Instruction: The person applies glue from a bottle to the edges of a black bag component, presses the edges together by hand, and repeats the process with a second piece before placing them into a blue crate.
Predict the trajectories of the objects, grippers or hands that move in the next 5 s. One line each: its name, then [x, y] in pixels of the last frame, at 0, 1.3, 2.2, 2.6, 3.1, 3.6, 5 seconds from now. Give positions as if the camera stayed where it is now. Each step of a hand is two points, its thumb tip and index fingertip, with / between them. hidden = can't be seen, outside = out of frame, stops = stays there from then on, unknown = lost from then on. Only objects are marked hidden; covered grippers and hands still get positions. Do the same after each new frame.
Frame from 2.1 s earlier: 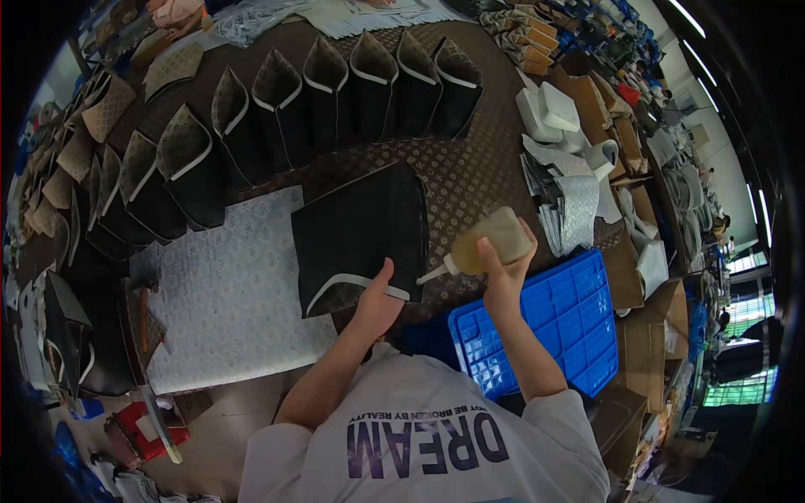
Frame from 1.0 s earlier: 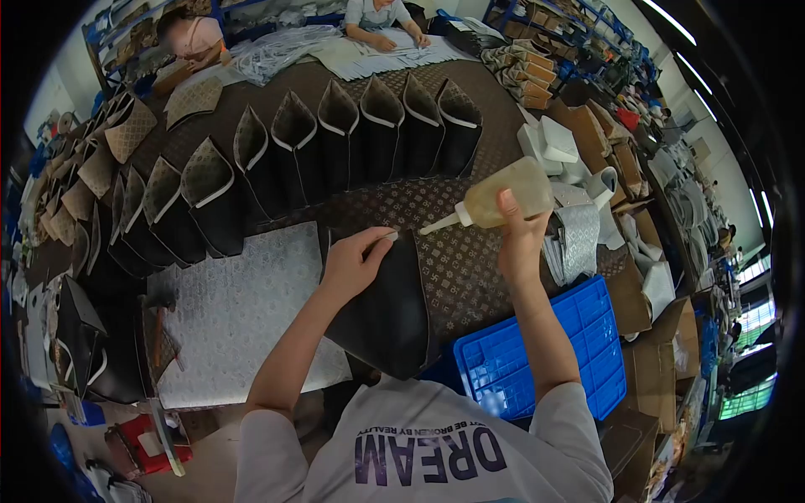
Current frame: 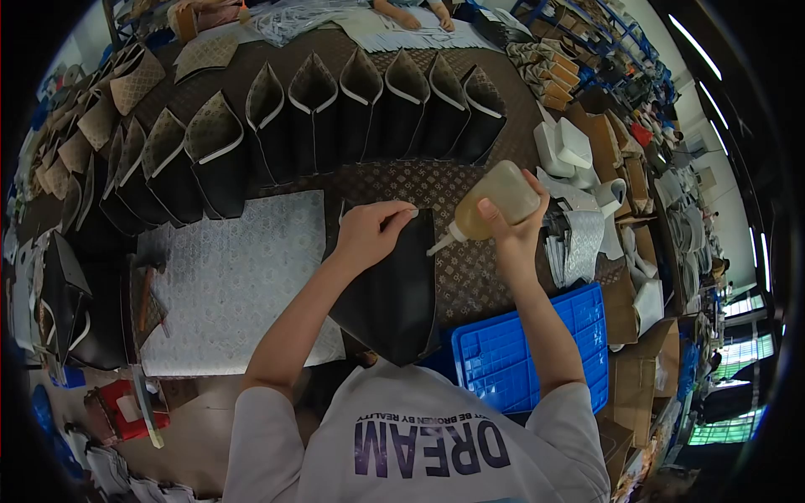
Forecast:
translucent glue squeeze bottle: [494, 202] [565, 279] [592, 271] [561, 216] [534, 212] [470, 191] [511, 188]
black bag body with white trim: [390, 289] [410, 243] [406, 202] [401, 239] [396, 255] [388, 271] [373, 259]
left hand: [410, 213]/[412, 207] [422, 206]/[403, 196] [341, 185]/[371, 180] [399, 266]/[416, 262] [399, 321]/[405, 305] [420, 263]/[423, 234] [381, 285]/[406, 284]
right hand: [483, 202]/[525, 174] [573, 277]/[583, 270] [607, 271]/[603, 262] [566, 212]/[586, 210] [536, 204]/[555, 205] [486, 183]/[479, 181] [501, 186]/[539, 171]

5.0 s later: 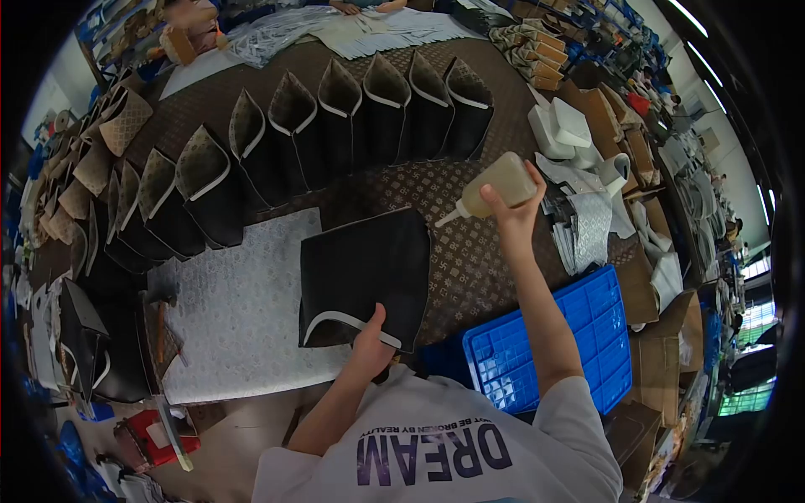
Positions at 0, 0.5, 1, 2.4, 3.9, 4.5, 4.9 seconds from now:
translucent glue squeeze bottle: [497, 187] [470, 187] [454, 185] [491, 261] [481, 175] [474, 192] [478, 238]
black bag body with white trim: [366, 277] [364, 281] [362, 284] [373, 267] [352, 307] [346, 297] [358, 274]
left hand: [376, 303]/[402, 298] [396, 324]/[405, 320] [401, 336]/[404, 317] [391, 279]/[415, 272] [388, 225]/[389, 219] [384, 212]/[385, 205] [372, 190]/[372, 186]
right hand: [485, 187]/[527, 164] [455, 187]/[499, 164] [438, 186]/[478, 159] [484, 260]/[519, 236] [474, 171]/[520, 146] [462, 191]/[508, 158] [467, 239]/[511, 204]

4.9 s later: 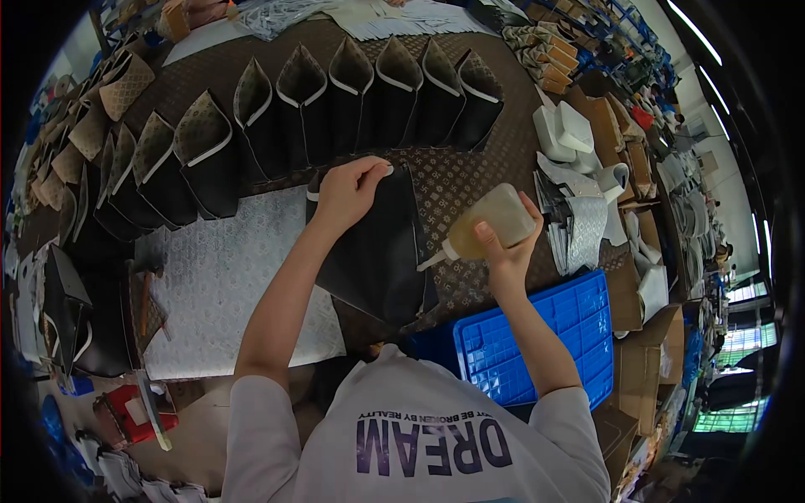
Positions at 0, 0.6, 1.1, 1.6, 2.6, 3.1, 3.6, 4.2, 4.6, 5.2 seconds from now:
translucent glue squeeze bottle: [488, 225] [476, 265] [480, 231] [484, 198] [589, 424] [571, 462] [536, 492] [548, 481] [585, 395] [587, 340]
black bag body with white trim: [376, 246] [377, 244] [377, 257] [376, 257] [532, 130] [510, 116] stops
black bag body with white trim: hidden hidden hidden hidden [558, 421] [558, 421] [559, 433] [574, 386] [520, 312] [513, 291]
left hand: [385, 167]/[384, 163] [386, 161]/[383, 159] [391, 178]/[391, 177] [385, 174]/[385, 175] [566, 87]/[562, 86] [531, 143]/[542, 134] [511, 451]/[544, 441] [574, 345]/[575, 344] [431, 247]/[429, 237] [488, 336]/[502, 287]
right hand: [479, 225]/[522, 196] [453, 275]/[504, 232] unknown

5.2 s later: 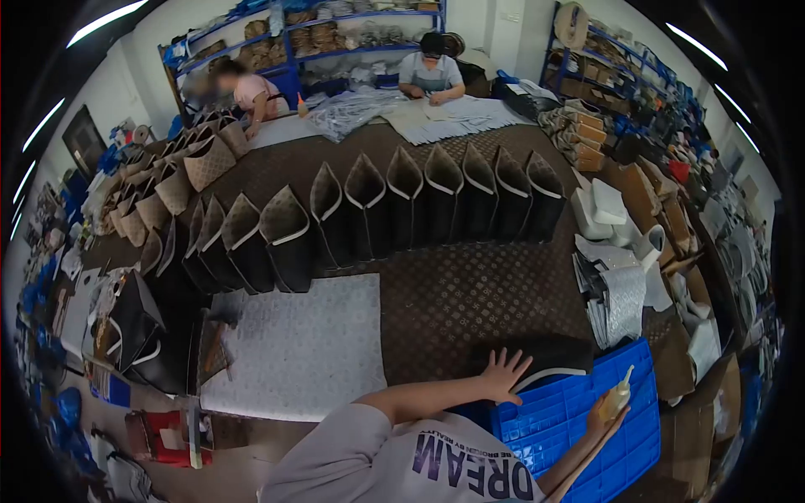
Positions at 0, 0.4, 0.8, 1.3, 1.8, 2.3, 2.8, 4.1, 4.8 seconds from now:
translucent glue squeeze bottle: [615, 400] [608, 400] [594, 378] [591, 367] [545, 288] [563, 258] [518, 259] [508, 271] [515, 310]
black bag body with white trim: [541, 361] [512, 338] [427, 340] [455, 332] [454, 320] [415, 292] [418, 325] [416, 324] [420, 312]
left hand: [516, 402]/[530, 357] [479, 339]/[479, 326] [397, 358]/[392, 341] [436, 325]/[439, 327] [401, 320]/[423, 312] [405, 305]/[423, 299] [435, 361]/[441, 370] [435, 353]/[453, 357] [433, 330]/[453, 328]
right hand: [633, 404]/[620, 394] [624, 402]/[610, 392] [609, 376]/[594, 368] [611, 366]/[598, 360] [561, 288]/[560, 278] [560, 264]/[583, 241] [509, 255]/[545, 243] [498, 264]/[529, 251] [510, 303]/[542, 291]

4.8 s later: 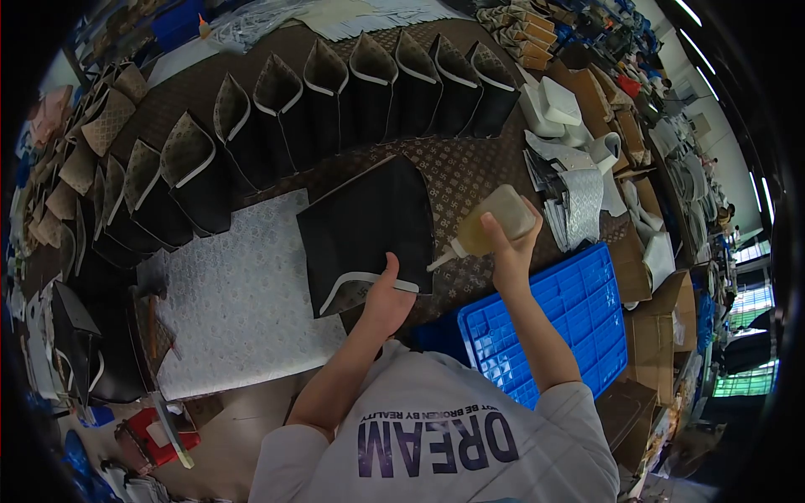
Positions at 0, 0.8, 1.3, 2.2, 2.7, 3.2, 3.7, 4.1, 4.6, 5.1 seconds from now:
translucent glue squeeze bottle: [492, 223] [554, 188] [503, 145] [470, 166] [482, 218] [479, 249] [468, 139] [513, 228] [598, 257] [603, 252]
black bag body with white trim: [367, 233] [325, 189] [372, 271] [372, 276] [369, 253] [365, 245] [372, 264] [377, 242] [402, 229] [379, 216]
left hand: [388, 255]/[412, 248] [329, 187]/[323, 169] [375, 197]/[375, 189] [373, 196]/[373, 188] [358, 177]/[359, 172] [350, 168]/[350, 165] [368, 186]/[369, 185] [363, 171]/[359, 172] [385, 262]/[352, 262] [305, 205]/[328, 189]
right hand: [488, 216]/[522, 199] [581, 191]/[558, 172] [502, 143]/[532, 124] [458, 162]/[501, 131] [471, 220]/[514, 187] [465, 253]/[505, 219] [453, 135]/[511, 118] [511, 229]/[528, 197] [616, 255]/[609, 243] [624, 253]/[613, 239]

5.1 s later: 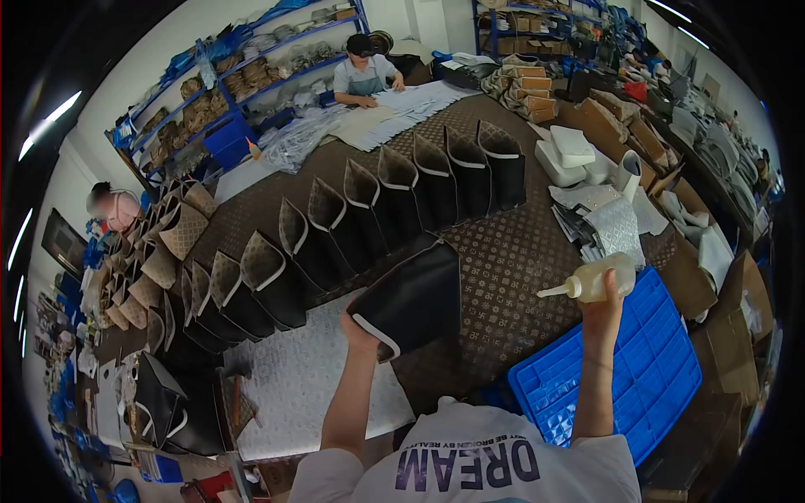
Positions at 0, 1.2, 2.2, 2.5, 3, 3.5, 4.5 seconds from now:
translucent glue squeeze bottle: [600, 279] [477, 238] [493, 273] [495, 289] [481, 333] [500, 282] [482, 259]
black bag body with white trim: [410, 299] [405, 324] [405, 318] [407, 316] [407, 315] [404, 318] [397, 326]
left hand: [353, 298]/[368, 284] [407, 349]/[430, 344] [405, 342]/[430, 336] [409, 340]/[432, 333] [411, 338]/[436, 330] [399, 344]/[426, 336] [397, 360]/[414, 350]
right hand: [615, 272]/[612, 263] [463, 239]/[501, 215] [487, 264]/[511, 261] [487, 284]/[514, 272] [473, 336]/[505, 304] [495, 276]/[521, 267] [473, 257]/[513, 243]

